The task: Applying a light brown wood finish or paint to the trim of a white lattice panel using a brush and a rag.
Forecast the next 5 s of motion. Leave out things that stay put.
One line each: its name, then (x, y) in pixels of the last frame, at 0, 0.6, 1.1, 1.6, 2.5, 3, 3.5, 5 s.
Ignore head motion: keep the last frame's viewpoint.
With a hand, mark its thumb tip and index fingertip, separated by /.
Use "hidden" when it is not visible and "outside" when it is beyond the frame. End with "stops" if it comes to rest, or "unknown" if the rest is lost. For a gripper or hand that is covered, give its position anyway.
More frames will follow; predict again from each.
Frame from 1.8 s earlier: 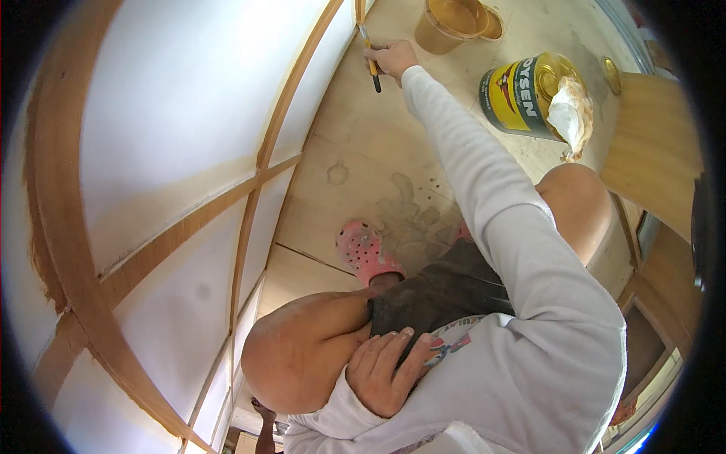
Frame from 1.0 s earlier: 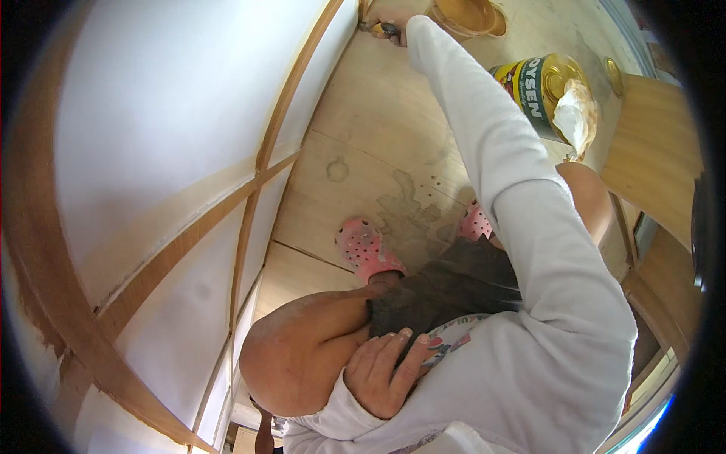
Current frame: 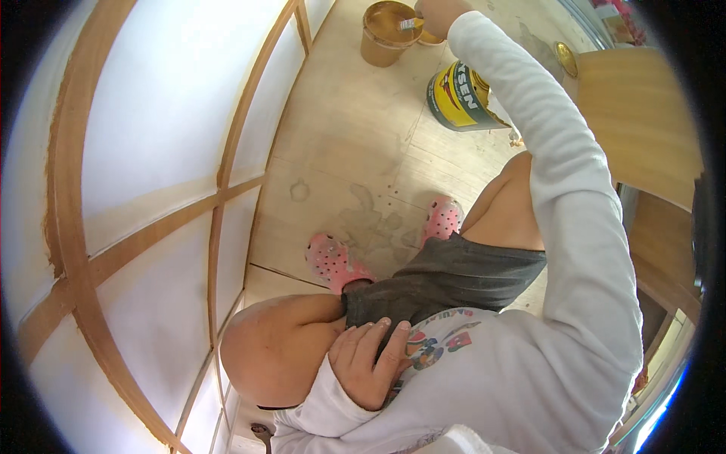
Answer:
yellow-handled paintbrush: (417, 23) (412, 29) (431, 22) (450, 18) outside outside outside outside
left hand: (408, 355)/(405, 322) (405, 359)/(402, 330) (410, 358)/(407, 331) (406, 359)/(404, 332) (396, 361)/(396, 331) stops
right hand: (425, 28)/(430, 19) (409, 32)/(423, 29) (438, 24)/(442, 18) (447, 14)/(443, 14) outside outside outside outside

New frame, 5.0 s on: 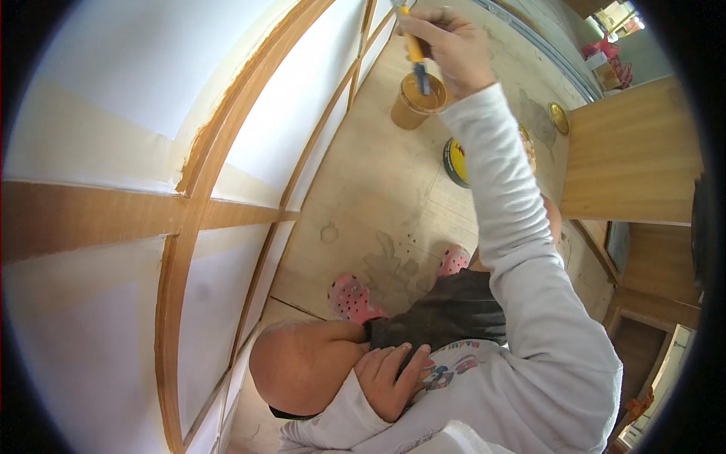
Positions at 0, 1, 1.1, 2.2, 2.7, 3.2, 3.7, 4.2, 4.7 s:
yellow-handled paintbrush: (412, 45) (435, 87) (438, 83) (386, 73) (369, 66) (369, 68) (360, 85) (372, 73) (424, 53)
right hand: (410, 20)/(410, 21) (446, 84)/(439, 80) (453, 80)/(445, 77) (381, 70)/(390, 59) (367, 56)/(376, 51) (365, 53)/(369, 56) (357, 71)/(366, 67) (366, 58)/(368, 63) (422, 38)/(422, 35)

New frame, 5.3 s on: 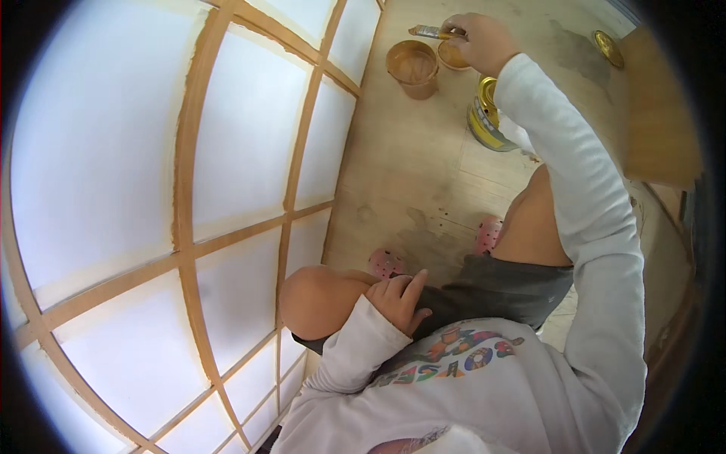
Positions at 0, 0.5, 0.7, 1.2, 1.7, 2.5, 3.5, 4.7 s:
yellow-handled paintbrush: (442, 33) (422, 54) (424, 53) (427, 51) (445, 42) outside hidden hidden
left hand: (423, 311)/(424, 269) (422, 327)/(423, 284) (416, 338)/(414, 295) (409, 344)/(404, 307) (412, 341)/(406, 307) (418, 342)/(409, 304) (406, 342)/(402, 307) (403, 341)/(397, 309)
right hand: (447, 38)/(448, 27) (429, 51)/(430, 49) (430, 49)/(432, 47) (432, 55)/(438, 49) (453, 43)/(456, 38) outside unknown

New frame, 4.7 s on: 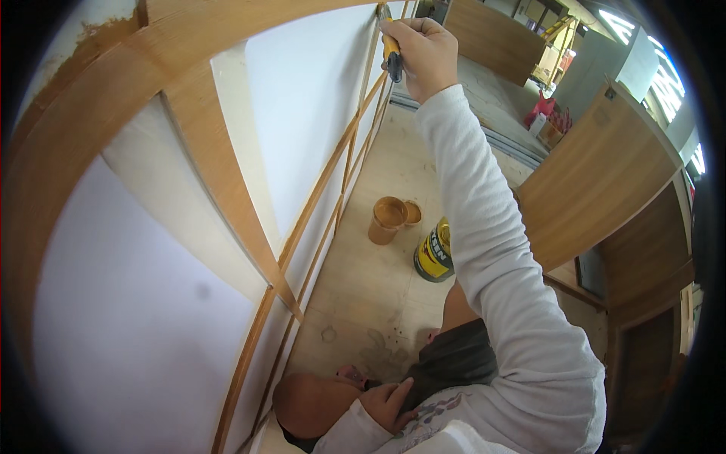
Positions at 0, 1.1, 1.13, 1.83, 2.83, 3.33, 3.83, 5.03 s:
yellow-handled paintbrush: (389, 43) (378, 112) (380, 113) (401, 203) (404, 208) (413, 201) (414, 164) (410, 138)
right hand: (383, 24)/(391, 29) (371, 89)/(378, 93) (372, 91)/(379, 96) (414, 197)/(407, 195) (411, 203)/(407, 202) (420, 200)/(417, 197) (414, 159)/(411, 149) (415, 128)/(407, 112)

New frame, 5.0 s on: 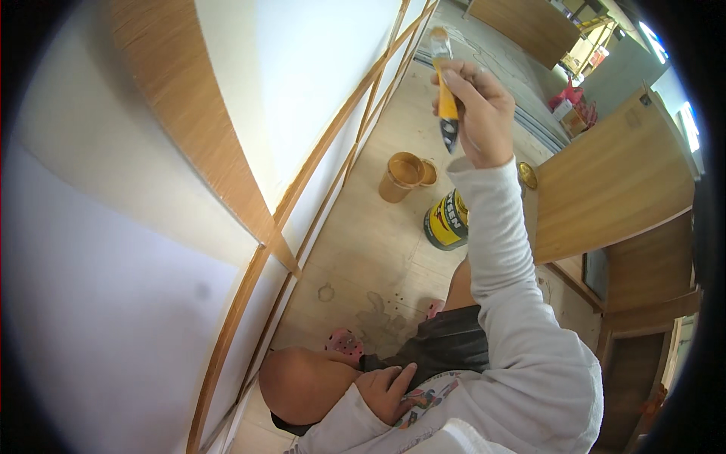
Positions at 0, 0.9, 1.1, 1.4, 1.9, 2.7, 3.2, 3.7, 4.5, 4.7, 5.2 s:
yellow-handled paintbrush: (445, 89) (439, 57) (429, 51) (426, 45) (405, 66) (401, 79) (401, 87) (409, 69) (423, 33) (423, 45) (396, 37)
right hand: (451, 78)/(444, 60) (428, 46)/(431, 30) (416, 37)/(418, 23) (414, 31)/(415, 17) (401, 58)/(400, 42) (400, 73)/(394, 55) (398, 83)/(392, 66) (400, 61)/(397, 48) (408, 45)/(414, 44) (408, 50)/(413, 45) (394, 41)/(396, 37)

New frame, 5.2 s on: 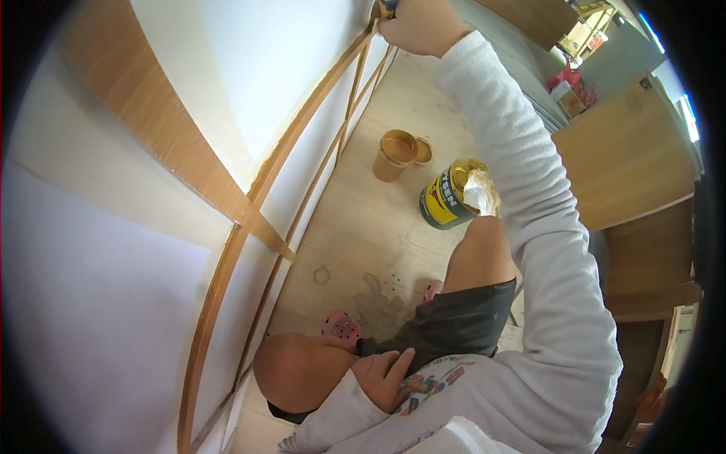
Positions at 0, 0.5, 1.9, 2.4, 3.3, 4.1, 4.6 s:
yellow-handled paintbrush: (386, 9) hidden (429, 169) (446, 153) hidden hidden hidden
stained white rag: (481, 193) (481, 193) (481, 193) (487, 192) outside outside outside
left hand: (419, 382)/(410, 348) (417, 386)/(420, 349) (404, 343)/(377, 319) (410, 279)/(404, 247) (366, 221)/(343, 196) (358, 292)/(338, 267) (358, 297)/(337, 275)
right hand: (383, 13)/(385, 9) (496, 79)/(495, 76) (426, 155)/(420, 154) (488, 195)/(492, 189) outside outside outside

